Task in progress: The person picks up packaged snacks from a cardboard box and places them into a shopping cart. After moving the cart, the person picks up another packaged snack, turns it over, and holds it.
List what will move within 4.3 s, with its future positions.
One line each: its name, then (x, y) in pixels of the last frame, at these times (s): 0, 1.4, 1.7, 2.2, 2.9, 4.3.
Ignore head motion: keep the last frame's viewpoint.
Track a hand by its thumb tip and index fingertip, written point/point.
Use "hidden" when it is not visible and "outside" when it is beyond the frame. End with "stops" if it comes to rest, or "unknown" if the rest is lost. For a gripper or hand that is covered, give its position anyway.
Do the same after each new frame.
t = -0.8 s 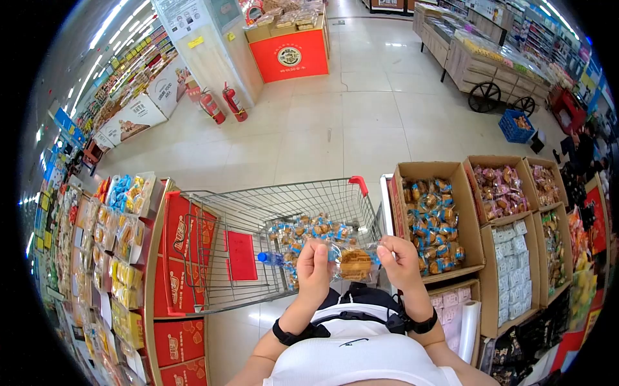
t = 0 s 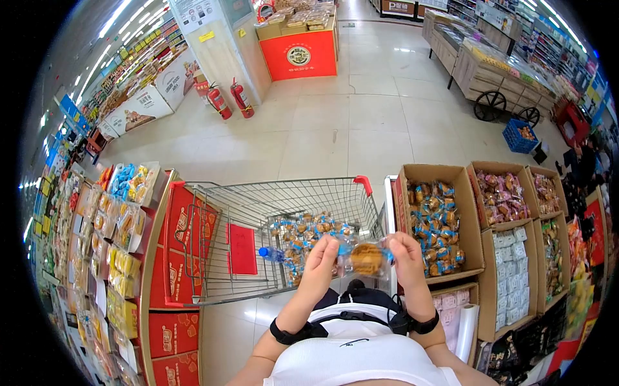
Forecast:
small cake in clear and blue wrapper: (366, 259) (362, 237) (340, 242) (352, 256) (385, 234) hidden
left hand: (332, 240)/(338, 248) (343, 238)/(336, 217) (341, 240)/(346, 226) (337, 241)/(346, 252) (255, 347)/(193, 308) unknown
right hand: (387, 241)/(391, 254) (373, 242)/(368, 245) (349, 266)/(349, 262) (360, 249)/(357, 258) (406, 222)/(384, 232) unknown

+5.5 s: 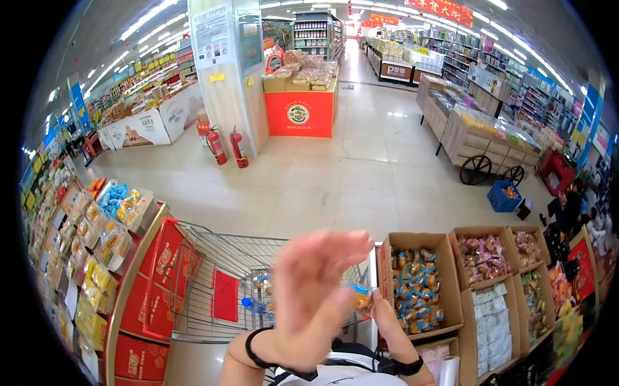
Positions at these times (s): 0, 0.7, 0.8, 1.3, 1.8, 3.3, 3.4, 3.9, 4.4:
small cake in clear and blue wrapper: (360, 296) (356, 301) (357, 302) (364, 294) (365, 292) (339, 305) (338, 307) (326, 310) (322, 302)
right hand: (377, 288)/(356, 296) (379, 293)/(361, 298) (379, 292)/(363, 297) (382, 285)/(363, 293) (383, 288)/(366, 297) (362, 302)/(346, 309) (361, 303)/(345, 311) (348, 310)/(333, 321) (348, 309)/(329, 309)

